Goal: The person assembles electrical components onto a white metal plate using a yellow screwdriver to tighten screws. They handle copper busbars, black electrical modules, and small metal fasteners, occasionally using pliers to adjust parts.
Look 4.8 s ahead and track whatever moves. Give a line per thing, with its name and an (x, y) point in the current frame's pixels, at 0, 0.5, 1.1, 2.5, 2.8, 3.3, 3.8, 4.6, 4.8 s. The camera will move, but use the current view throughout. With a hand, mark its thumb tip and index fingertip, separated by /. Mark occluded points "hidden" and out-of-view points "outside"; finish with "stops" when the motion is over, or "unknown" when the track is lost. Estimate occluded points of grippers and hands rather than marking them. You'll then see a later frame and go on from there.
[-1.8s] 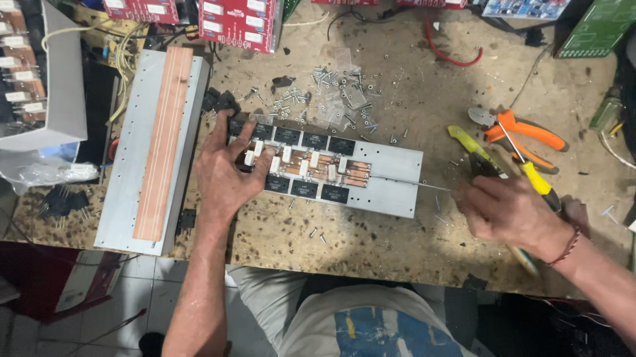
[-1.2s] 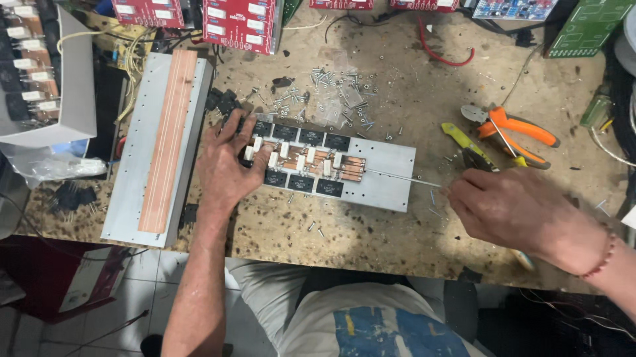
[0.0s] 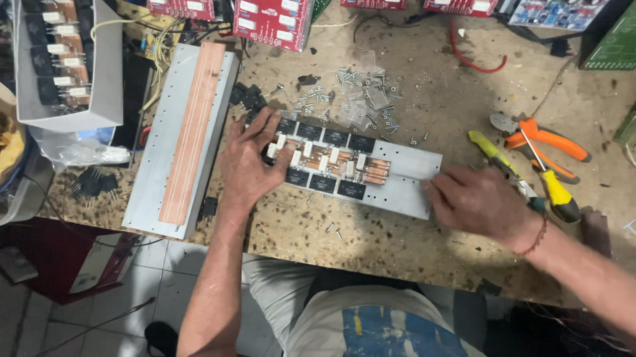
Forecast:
long screwdriver with yellow and black striped handle: (432, 182) (431, 191) (418, 189) (403, 184) (404, 188) (395, 180) (395, 181) (440, 179) (508, 194)
left hand: (291, 143)/(278, 114) (292, 148)/(278, 115) (292, 150)/(280, 118) (291, 149)/(280, 118) (289, 155)/(281, 120) (288, 153)/(280, 118) (280, 146)/(282, 120) (283, 140)/(274, 114) (317, 162)/(300, 94)
right hand: (427, 185)/(443, 193) (424, 190)/(445, 203) (410, 189)/(438, 200) (403, 184)/(416, 191) (406, 189)/(407, 192) (399, 182)/(401, 186) (392, 188)/(394, 180) (440, 185)/(443, 180) (505, 203)/(507, 194)

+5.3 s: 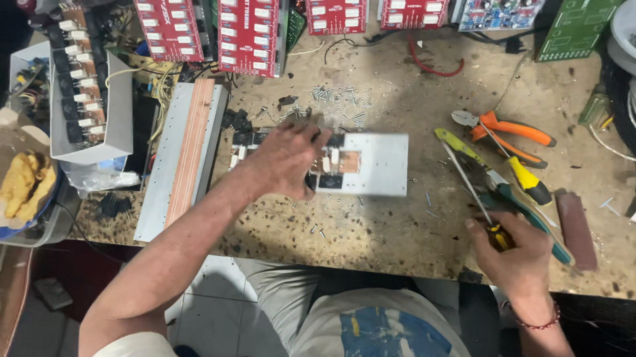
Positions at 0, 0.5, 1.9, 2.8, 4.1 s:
white metal heatsink plate with yellow marks: (323, 164) (326, 101) (253, 141) (300, 172) (296, 169)
copper circuit board with black transistors: (296, 160) (291, 121) (259, 178) (314, 200) (316, 180)
long screwdriver with yellow and black striped handle: (485, 213) (469, 218) hidden (395, 219) (437, 288)
left hand: (312, 195)/(329, 130) (325, 91)/(294, 61) (240, 127)/(254, 137) (303, 149)/(281, 176) (330, 229)/(342, 150)
right hand: (473, 222)/(479, 219) (462, 228)/(465, 228) (438, 211)/(415, 193) (364, 225)/(364, 201) (444, 316)/(443, 285)

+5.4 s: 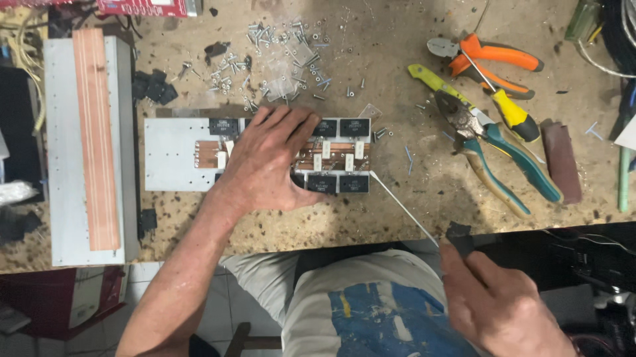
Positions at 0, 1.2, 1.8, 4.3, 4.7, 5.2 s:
white metal heatsink plate with yellow marks: (256, 155) (241, 155) stops
copper circuit board with black transistors: (285, 155) (270, 151) stops
long screwdriver with yellow and black striped handle: (437, 245) (465, 227) (464, 204) (445, 195) (444, 202) (434, 191)
pliers with teal handles: (487, 149) (487, 149) (487, 149) (504, 253) (549, 197) (464, 149)
left hand: (328, 200)/(314, 118) (423, 220)/(451, 189) (426, 187)/(449, 200) (415, 201)/(443, 200) (413, 196)/(432, 197) (401, 185)/(426, 184)
right hand: (450, 280)/(443, 248) (491, 238)/(484, 205) (540, 179)/(542, 157) (469, 265)/(510, 259) (516, 216)/(567, 175) (451, 184)/(496, 131)

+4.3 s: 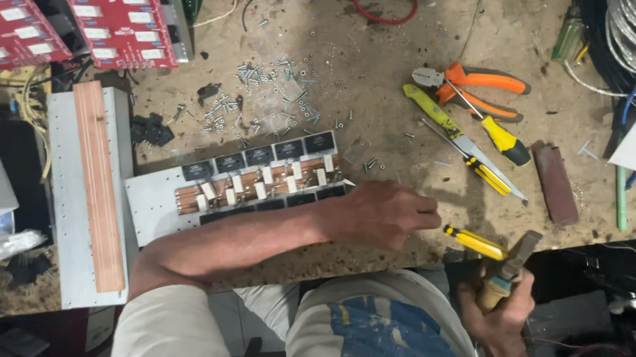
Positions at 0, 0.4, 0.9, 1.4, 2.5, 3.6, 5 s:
copper circuit board with black transistors: (262, 184) (262, 184) (262, 184) (262, 184) (259, 185) (268, 191) (265, 198)
long screwdriver with yellow and black striped handle: (437, 226) (436, 233) (426, 222) (422, 236) (421, 227) (406, 208) (372, 209)
pliers with teal handles: (507, 273) (542, 227) (454, 181) (459, 176) stops
left hand: (409, 231)/(435, 231) (406, 226)/(425, 229) (394, 216)/(418, 216) (376, 221)/(380, 190) (302, 179)/(283, 140) (297, 181)/(301, 156) (164, 168)/(201, 147)
right hand: (472, 285)/(513, 278) (511, 244)/(558, 205) (444, 213)/(484, 163) (441, 255)/(424, 226) (438, 245)/(442, 252) (413, 221)/(410, 215) (380, 217)/(389, 219)

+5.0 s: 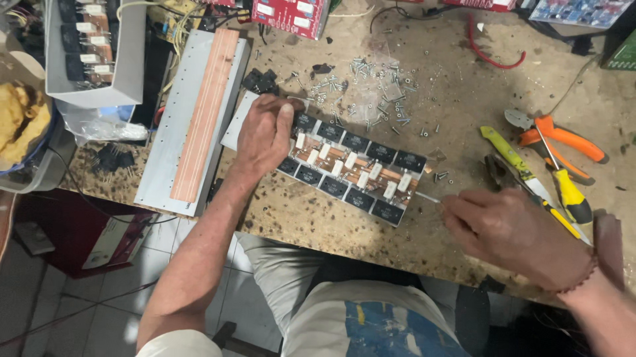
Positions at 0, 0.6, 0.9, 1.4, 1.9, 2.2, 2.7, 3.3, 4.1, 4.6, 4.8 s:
copper circuit board with black transistors: (344, 167) (344, 165) (342, 163) (341, 165) (329, 147) (311, 134) (310, 28) (368, 43) (413, 77) (446, 80) (457, 76)
long screwdriver with yellow and black striped handle: (442, 203) (430, 200) (427, 199) (421, 197) (428, 173) (455, 172) (480, 204) (461, 195) stops
left hand: (288, 105)/(308, 105) (295, 108)/(307, 114) (295, 106)/(304, 115) (298, 107)/(305, 112) (342, 211)/(362, 110) (333, 167)/(369, 117) (312, 31)/(315, 34) (356, 23)/outside (414, 76)/(393, 81) (434, 78)/(447, 32) (457, 98)/(516, 45)
right hand: (448, 211)/(455, 216) (432, 209)/(442, 214) (427, 205)/(443, 216) (416, 200)/(441, 219) (424, 177)/(457, 202) (452, 175)/(487, 203) (489, 218)/(488, 214) (466, 201)/(477, 208) (417, 81)/(450, 56) (471, 55)/(497, 18) (542, 57)/(544, 10)

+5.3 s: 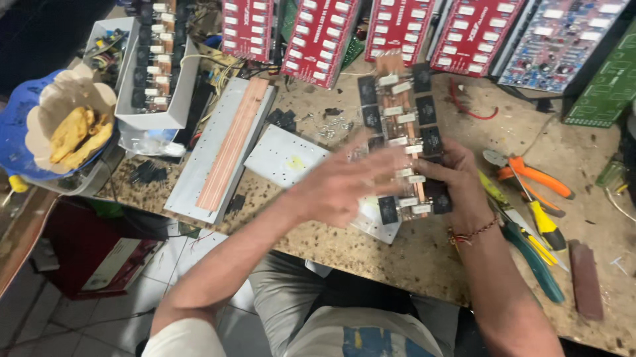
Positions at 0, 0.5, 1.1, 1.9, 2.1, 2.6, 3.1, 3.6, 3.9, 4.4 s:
white metal heatsink plate with yellow marks: (323, 182) (323, 182) (323, 182) (323, 182) (323, 182) (323, 182) (323, 182) (333, 184) (342, 163) (353, 165)
copper circuit board with black transistors: (402, 137) (316, 144) (209, 145) (92, 63) (136, 50) (165, 63) (160, 66) (151, 71) stops
left hand: (376, 184)/(416, 180) (340, 124)/(332, 128) (173, 125)/(175, 104) (144, 73)/(131, 48) (129, 36)/(114, 36) (149, 52)/(141, 43) (187, 86)/(193, 84) (290, 209)/(307, 142) (303, 187)/(309, 125) (311, 190)/(324, 127)
right hand: (415, 166)/(418, 149) (368, 175)/(374, 149) (318, 155)/(320, 139) (181, 91)/(194, 60) (285, 107)/(296, 72) (419, 166)/(424, 135) (398, 212)/(397, 190) (381, 195)/(382, 174) (359, 161)/(349, 153) (339, 135)/(336, 137)

